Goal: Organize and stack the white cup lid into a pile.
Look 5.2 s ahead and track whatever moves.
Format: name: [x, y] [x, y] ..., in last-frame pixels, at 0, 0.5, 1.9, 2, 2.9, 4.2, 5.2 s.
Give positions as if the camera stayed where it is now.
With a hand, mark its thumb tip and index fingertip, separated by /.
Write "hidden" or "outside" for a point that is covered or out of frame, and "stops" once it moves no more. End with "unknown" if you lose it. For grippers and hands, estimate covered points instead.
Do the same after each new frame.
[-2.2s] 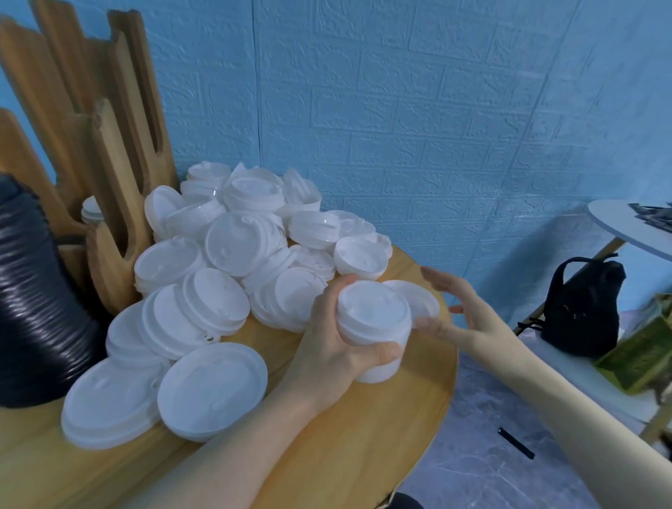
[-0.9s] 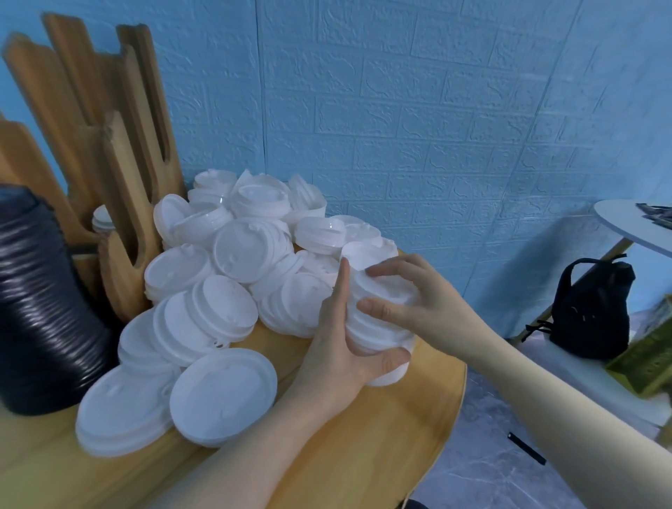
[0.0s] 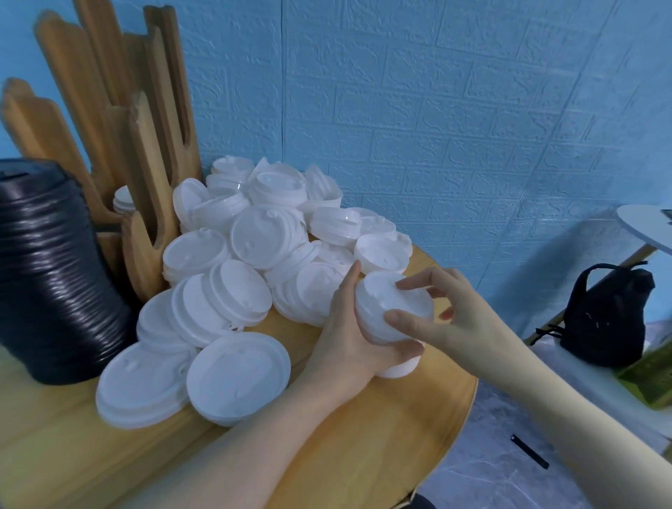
white cup lid: [381, 252] [381, 252] [403, 245] [416, 241] [400, 272] [388, 273] [416, 288]
left hand: [426, 353]/[361, 259] [426, 353]/[381, 269] [426, 343]/[382, 267] [427, 342]/[376, 264] [427, 341]/[365, 249] [425, 341]/[385, 279] [423, 349]/[365, 265]
right hand: [389, 316]/[396, 291] [381, 322]/[386, 297] [423, 228]/[418, 233] [443, 225]/[431, 226] [406, 282]/[394, 267] [358, 284]/[383, 263] [415, 336]/[379, 268]

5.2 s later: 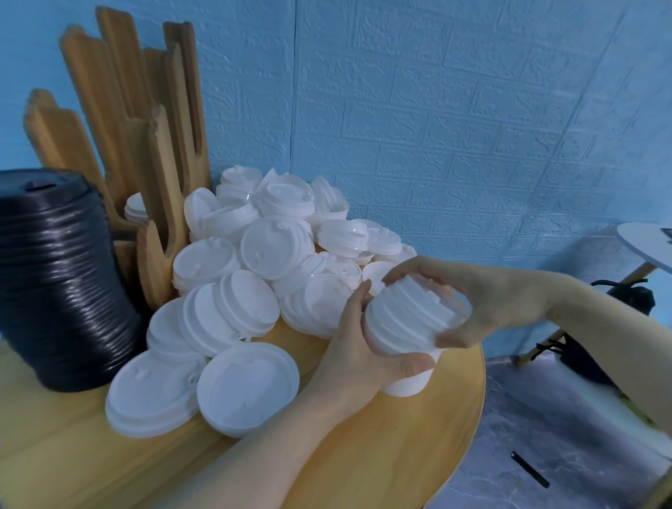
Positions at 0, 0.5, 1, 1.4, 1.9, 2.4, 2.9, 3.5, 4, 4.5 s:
white cup lid: [425, 304] [425, 302] [424, 299] [409, 309] [402, 312] [412, 312] [402, 318] [402, 316] hidden hidden
white cup lid: [379, 276] [379, 276] [379, 276] [379, 276] [379, 276] [379, 276] [389, 278] [435, 266] [416, 310] [408, 308]
left hand: [431, 365]/[372, 279] [436, 378]/[388, 280] [435, 371]/[391, 287] [426, 370]/[387, 288] [430, 372]/[394, 290] [444, 368]/[385, 285] [430, 359]/[387, 293] [431, 363]/[385, 287] [434, 353]/[391, 276] [442, 362]/[375, 272]

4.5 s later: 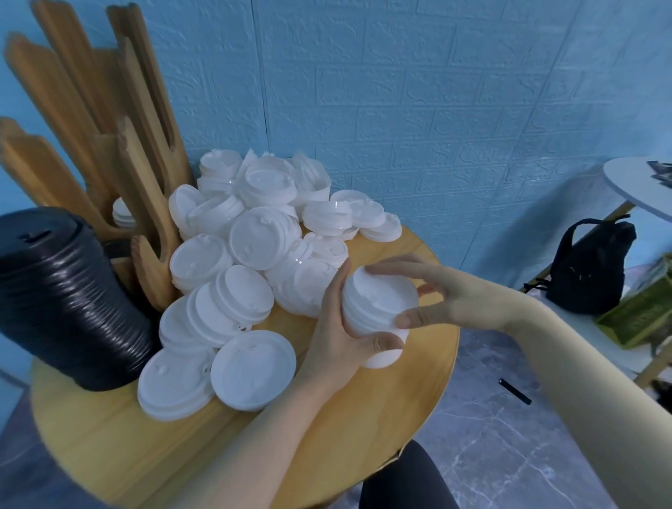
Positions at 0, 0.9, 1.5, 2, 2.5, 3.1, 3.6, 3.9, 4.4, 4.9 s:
stack of white cup lids: [377, 323] [400, 286] [391, 268] [388, 264] [390, 270] [394, 280] [392, 282] [391, 279] [388, 273] [389, 272]
white cup lid: [384, 291] [403, 261] [392, 251] [390, 252] [390, 256] hidden hidden hidden hidden hidden
white cup lid: [368, 213] [368, 213] [368, 213] [366, 211] [410, 223] [400, 251] [394, 255] [393, 253] stops
left hand: [411, 340]/[354, 259] [424, 293]/[396, 244] [418, 274]/[375, 232] [413, 277]/[372, 235] [416, 280]/[377, 234] [415, 286]/[382, 235] [423, 292]/[378, 232] [417, 286]/[380, 234] [406, 270]/[376, 232] [404, 272]/[376, 234]
right hand: [390, 324]/[364, 273] [399, 268]/[390, 241] [397, 221]/[394, 194] [356, 225]/[366, 184] [419, 248]/[403, 193] [385, 253]/[399, 231] [413, 282]/[368, 246] [401, 279]/[377, 259] [397, 236]/[391, 215] [398, 254]/[392, 234]

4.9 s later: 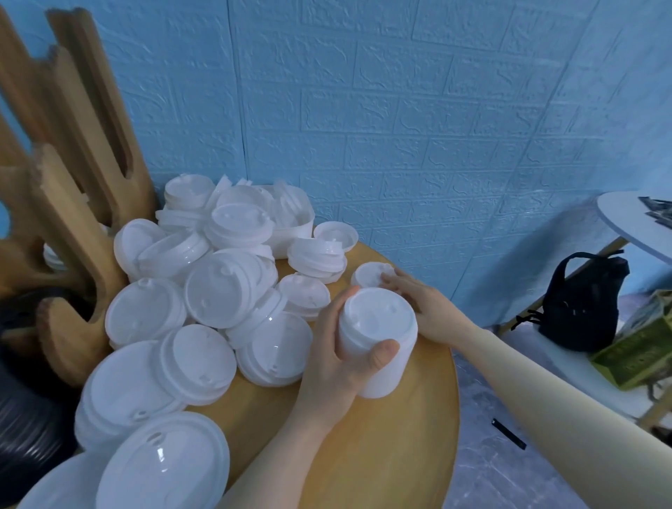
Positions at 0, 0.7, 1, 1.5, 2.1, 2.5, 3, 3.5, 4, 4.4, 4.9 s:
white cup lid: [375, 277] [400, 282] [406, 289] [378, 312] [372, 313] [371, 316] [368, 316] [368, 313] hidden hidden hidden
white cup lid: [316, 253] [316, 253] [316, 253] [316, 253] [316, 253] [316, 253] [316, 253] [314, 240] [388, 286] [378, 312] [381, 310]
left hand: [397, 346]/[363, 290] [398, 348]/[360, 287] [401, 350]/[357, 283] [401, 355]/[358, 282] [407, 359]/[355, 281] [397, 353]/[359, 294] [397, 352]/[357, 284] [395, 355]/[361, 287] [401, 354]/[343, 267] [400, 356]/[359, 283] [401, 356]/[358, 283]
right hand: [388, 302]/[381, 278] [387, 295]/[407, 262] [427, 325]/[393, 256] [373, 329]/[372, 298] [408, 331]/[355, 306] [399, 337]/[369, 311] [346, 249]/[347, 229] [316, 246]/[329, 223] [394, 313]/[395, 259] [402, 317]/[397, 306] [411, 334]/[401, 313]

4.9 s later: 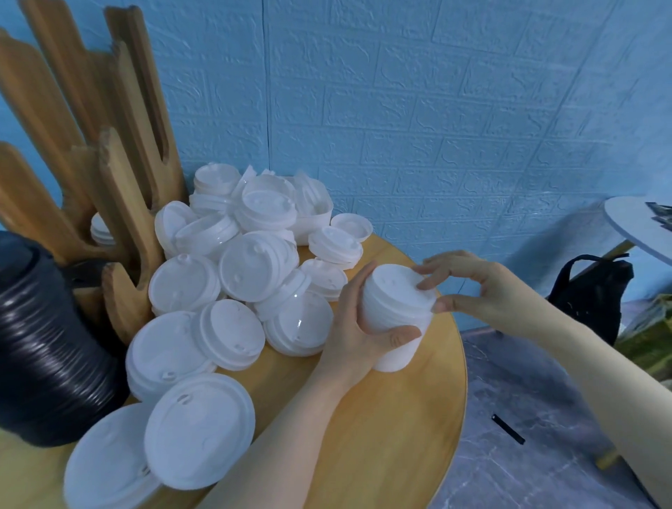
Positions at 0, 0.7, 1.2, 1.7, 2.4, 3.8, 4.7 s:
white cup lid: [336, 245] [336, 245] [336, 245] [336, 245] [336, 245] [402, 282] [403, 281]
right hand: [426, 312]/[418, 293] [383, 312]/[408, 303] [400, 319]/[379, 271] [388, 306]/[383, 269] [360, 250]/[358, 218] [425, 296]/[406, 283] [400, 287]/[418, 295]

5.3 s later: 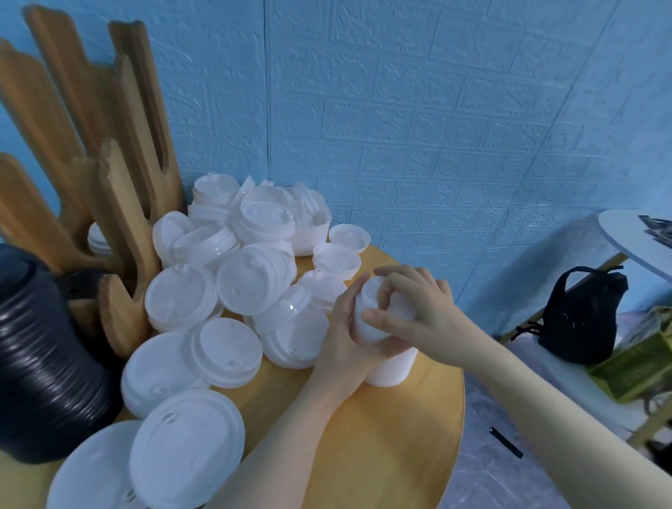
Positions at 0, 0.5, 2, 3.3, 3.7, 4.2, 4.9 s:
stack of white cup lids: [387, 338] [389, 331] [388, 321] [391, 332] [391, 333] stops
white cup lid: [350, 237] [350, 237] [367, 247] [403, 287] [405, 292] [393, 291] [389, 298]
left hand: [405, 346]/[376, 281] [405, 336]/[372, 283] [403, 324]/[373, 269] [409, 331]/[372, 264] [411, 329]/[380, 270] [413, 340]/[369, 265] [400, 326]/[371, 272]
right hand: [362, 311]/[383, 313] [402, 306]/[388, 286] [374, 262]/[365, 253] [429, 289]/[413, 287] [414, 270]/[403, 262] [387, 309]/[370, 274] [395, 288]/[371, 282]

